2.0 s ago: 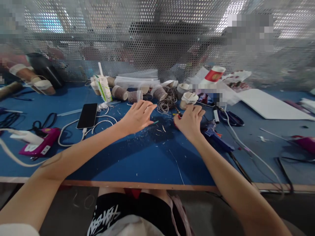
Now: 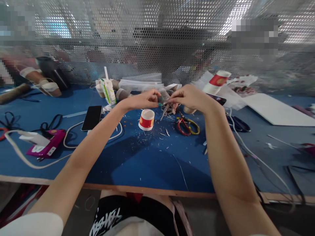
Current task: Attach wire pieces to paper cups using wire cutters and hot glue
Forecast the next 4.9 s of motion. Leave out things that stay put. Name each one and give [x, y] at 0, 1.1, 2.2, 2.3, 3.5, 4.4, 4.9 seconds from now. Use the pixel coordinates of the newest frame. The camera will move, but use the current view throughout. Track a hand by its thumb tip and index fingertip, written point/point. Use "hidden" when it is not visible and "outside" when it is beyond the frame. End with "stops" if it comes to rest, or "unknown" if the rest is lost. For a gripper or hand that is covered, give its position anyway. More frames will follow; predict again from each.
piece of brown twine wire: [164, 109] [159, 95] [156, 105] [159, 106] [157, 96] [156, 86] [143, 90]
left hand: [158, 105]/[164, 99] [136, 91]/[135, 97] [146, 97]/[142, 97] [152, 101]/[151, 99] [160, 81]/[162, 89] [136, 55]/[140, 44] [143, 55]/[145, 43]
right hand: [168, 101]/[169, 106] [175, 99]/[178, 103] [163, 110]/[163, 117] [162, 110]/[162, 117] [159, 101]/[162, 105] [168, 104]/[173, 107] [164, 106]/[168, 100]

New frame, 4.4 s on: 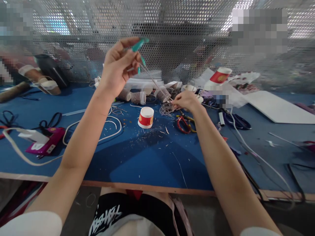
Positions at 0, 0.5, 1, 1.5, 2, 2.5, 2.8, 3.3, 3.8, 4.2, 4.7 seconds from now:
piece of brown twine wire: [155, 83] [142, 87] [147, 97] [156, 89] [156, 95] [152, 105] [152, 100] [152, 103] [154, 124] [157, 101] [154, 99]
left hand: [134, 50]/[138, 39] [141, 50]/[143, 37] [160, 76]/[158, 74] [155, 77]/[152, 80] [144, 88]/[140, 90] [148, 91]/[144, 93] [152, 87]/[149, 90] [134, 97]/[127, 101] [151, 105]/[147, 108] [142, 98]/[137, 102] [129, 98]/[123, 100]
right hand: [168, 102]/[173, 105] [163, 103]/[168, 97] [175, 67]/[162, 76] [153, 86]/[157, 97] [167, 98]/[173, 105] [160, 101]/[165, 101] [150, 100]/[153, 104] [178, 112]/[183, 111] unknown

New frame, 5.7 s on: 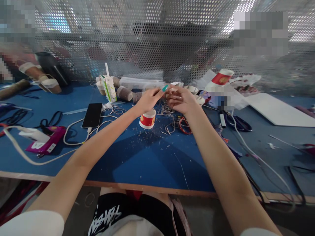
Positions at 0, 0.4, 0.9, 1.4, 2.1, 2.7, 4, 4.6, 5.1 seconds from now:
left hand: [164, 90]/[162, 98] [164, 94]/[161, 95] [159, 94]/[156, 98] [156, 98]/[158, 95] [158, 93]/[163, 94] [159, 93]/[164, 93] [155, 102]/[154, 99] [153, 94]/[158, 92] [164, 92]/[161, 100]
right hand: [166, 86]/[172, 89] [160, 89]/[165, 92] [163, 93]/[166, 92] [165, 92]/[166, 92] [166, 89]/[172, 90] [167, 89]/[172, 89] [160, 95]/[164, 95] [161, 92]/[167, 93] [173, 78]/[184, 89]

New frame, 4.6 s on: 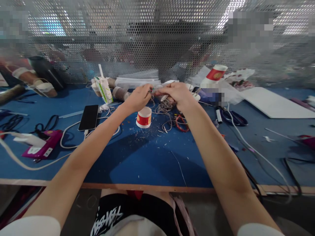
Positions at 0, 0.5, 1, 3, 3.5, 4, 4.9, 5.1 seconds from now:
red and white paper cup: [144, 118] [144, 118] [144, 118] [144, 118] [131, 127] [144, 124] [141, 121] [143, 121]
piece of brown twine wire: [164, 116] [164, 116] [164, 117] [157, 114] [161, 116] [167, 122] [162, 121] [162, 121]
blue hot glue gun: [218, 136] [218, 136] [218, 136] [218, 136] [218, 136] [218, 136] [212, 133] [219, 128]
left hand: [148, 93]/[153, 91] [158, 90]/[156, 99] [164, 90]/[164, 98] [149, 89]/[147, 95] [155, 95]/[158, 100] [173, 112]/[170, 115] [138, 132]/[136, 132] [138, 127]/[138, 130]
right hand: [155, 91]/[162, 91] [166, 76]/[177, 87] [163, 77]/[166, 85] [144, 103]/[150, 91] [132, 134]/[126, 120] [138, 125]/[148, 106] [206, 135]/[215, 128] [212, 130]/[217, 128]

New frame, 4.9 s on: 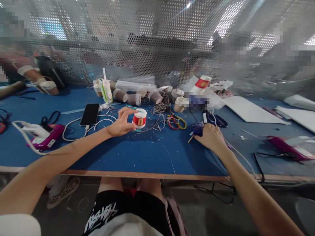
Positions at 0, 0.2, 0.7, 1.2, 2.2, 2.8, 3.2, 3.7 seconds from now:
blue hot glue gun: [199, 132] [205, 127] [207, 120] [163, 129] [159, 130] stops
right hand: [194, 134]/[202, 128] [199, 129]/[203, 127] [194, 118]/[191, 127] [161, 130]/[159, 126] [160, 130]/[160, 130] [160, 130]/[162, 132] stops

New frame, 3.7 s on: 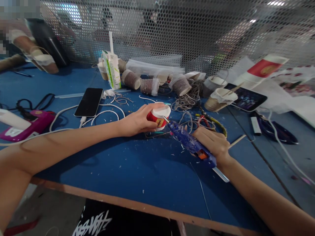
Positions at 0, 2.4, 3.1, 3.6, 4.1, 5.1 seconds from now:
blue hot glue gun: [191, 143] [198, 140] [199, 139] [198, 138] [198, 136] [197, 134]
left hand: [155, 127]/[162, 124] [155, 127]/[167, 118] [155, 127]/[163, 124] [154, 127]/[158, 128] [153, 127]/[156, 130] [152, 127]/[153, 131]
right hand: [190, 137]/[193, 144] [195, 134]/[198, 140] [195, 134]/[202, 140] [195, 133]/[200, 139] [195, 133]/[199, 139] [196, 130]/[197, 135]

